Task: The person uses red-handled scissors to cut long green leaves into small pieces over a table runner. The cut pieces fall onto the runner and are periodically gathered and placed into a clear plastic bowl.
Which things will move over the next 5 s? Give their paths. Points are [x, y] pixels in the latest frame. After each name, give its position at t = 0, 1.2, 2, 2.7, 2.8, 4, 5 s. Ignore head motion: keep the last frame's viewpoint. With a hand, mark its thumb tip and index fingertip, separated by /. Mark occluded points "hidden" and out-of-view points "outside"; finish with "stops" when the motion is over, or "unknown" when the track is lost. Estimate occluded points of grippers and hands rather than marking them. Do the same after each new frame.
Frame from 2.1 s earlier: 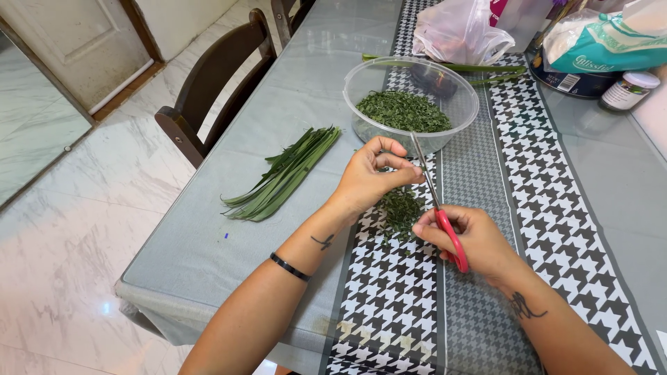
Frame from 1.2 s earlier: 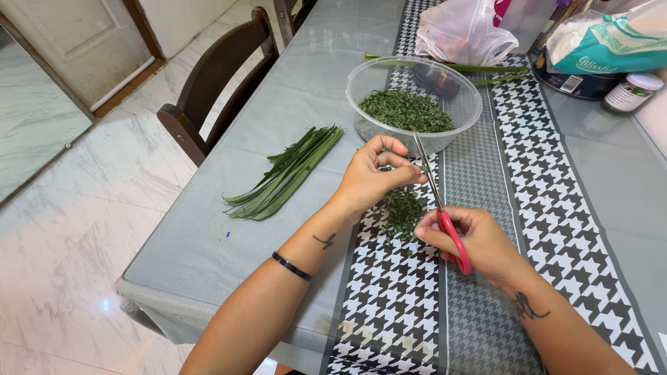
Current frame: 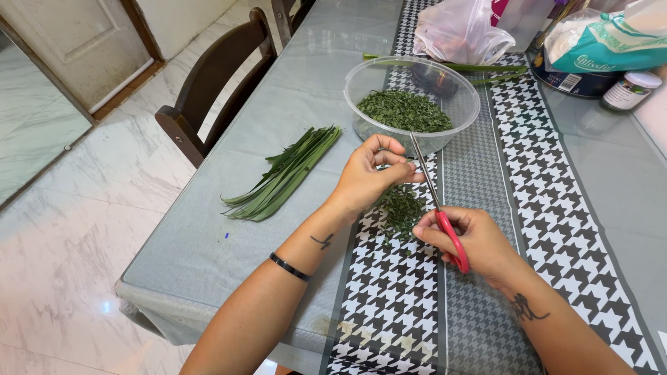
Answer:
red-handled scissors: [439, 210] [457, 195] [445, 205] stops
left hand: [409, 166]/[399, 152] [404, 155]/[397, 149] [401, 155]/[394, 148] [405, 159]/[397, 149] stops
right hand: [419, 231]/[418, 234] [433, 213]/[427, 208] [426, 221]/[419, 223] [424, 227]/[422, 229] stops

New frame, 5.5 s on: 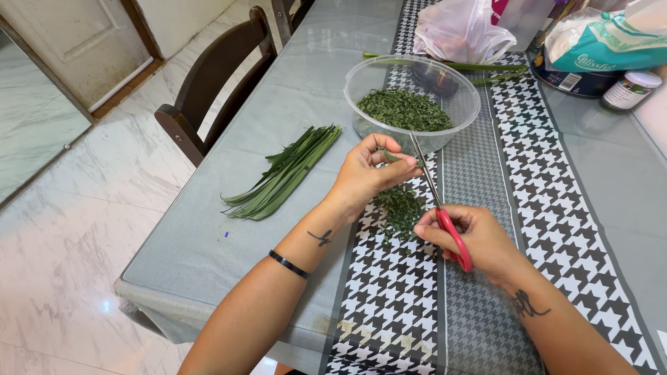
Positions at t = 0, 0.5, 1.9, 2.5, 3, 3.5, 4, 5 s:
red-handled scissors: [439, 208] [437, 212] [439, 207] [439, 209] [440, 209] [461, 193] [469, 191] [437, 210]
green leaf strip: [397, 158] [393, 159] [408, 154] [409, 160] [410, 160] [427, 195] [433, 199] [418, 165]
left hand: [407, 161]/[396, 150] [410, 166]/[396, 152] [405, 155]/[400, 145] [410, 163]/[403, 150] [411, 165]/[404, 155] [423, 197]/[415, 176] [422, 195]/[421, 183] [405, 160]/[395, 143]
right hand: [420, 230]/[419, 231] [417, 231]/[417, 234] [422, 226]/[415, 224] [419, 230]/[418, 230] [421, 231]/[420, 230] [436, 209]/[433, 196] [442, 209]/[441, 196] [420, 231]/[419, 229]

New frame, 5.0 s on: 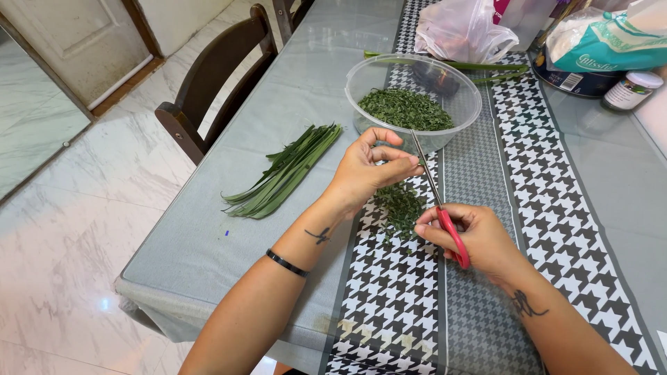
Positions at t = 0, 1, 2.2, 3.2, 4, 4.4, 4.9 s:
red-handled scissors: [440, 208] [462, 209] [499, 204] stops
clear plastic bowl: [413, 104] [413, 104] [413, 104] [413, 104] [413, 104] [411, 101] [408, 117]
small pile of cut leaf pieces: [401, 208] [401, 208] [408, 214] [400, 216] [401, 239] [403, 229] [393, 228]
left hand: [407, 159]/[397, 142] [399, 175]/[398, 173] [403, 194]/[393, 161] [371, 180]/[374, 163] [362, 162]/[379, 140] [375, 134]/[394, 120] [382, 169]/[391, 158]
right hand: [421, 230]/[421, 228] [448, 236]/[475, 213] [426, 189]/[436, 165] [432, 206]/[417, 186] [390, 213]/[380, 196] [412, 191]/[399, 183] [389, 244]/[384, 220]

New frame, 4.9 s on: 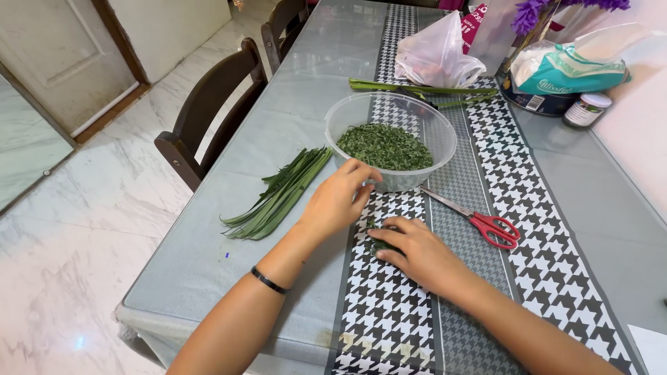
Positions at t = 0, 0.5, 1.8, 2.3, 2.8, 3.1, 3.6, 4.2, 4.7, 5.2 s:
small pile of cut leaf pieces: [381, 242] [405, 127] [393, 233] [387, 238] [395, 240] hidden hidden hidden hidden hidden
left hand: [370, 187]/[378, 177] [356, 182]/[362, 177] [387, 242]/[383, 222] [371, 205]/[371, 196] [376, 218]/[375, 212] [376, 218]/[375, 212] [364, 220]/[385, 206] [358, 220]/[366, 213] [360, 201]/[365, 193] [376, 266]/[376, 229]
right hand: [379, 256]/[373, 234] [401, 127]/[399, 120] [394, 246]/[399, 233] [370, 242]/[372, 234] [388, 247]/[384, 230] [387, 240]/[385, 233] [410, 130]/[393, 121] [420, 238]/[408, 217] [391, 225]/[364, 217] [432, 224]/[415, 212]

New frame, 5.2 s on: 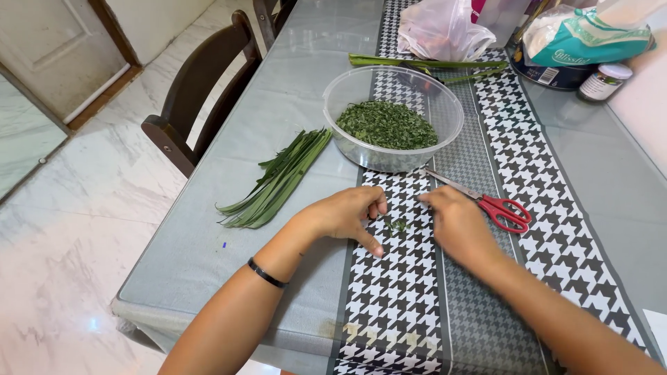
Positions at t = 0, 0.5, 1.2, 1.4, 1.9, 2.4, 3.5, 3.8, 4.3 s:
left hand: [379, 254]/[379, 216] [394, 232]/[391, 215] [387, 193]/[386, 188] [385, 192]/[384, 186] [377, 196]/[380, 191] [377, 200]/[378, 195] [392, 218]/[401, 204] [393, 200]/[412, 190] [397, 132]/[400, 122]
right hand: [437, 210]/[419, 197] [419, 227]/[424, 224] [399, 230]/[398, 224] [403, 226]/[404, 224] [422, 102]/[412, 95] [397, 237]/[405, 218] [416, 118]/[407, 113] [413, 123]/[408, 119] [410, 133]/[412, 127]

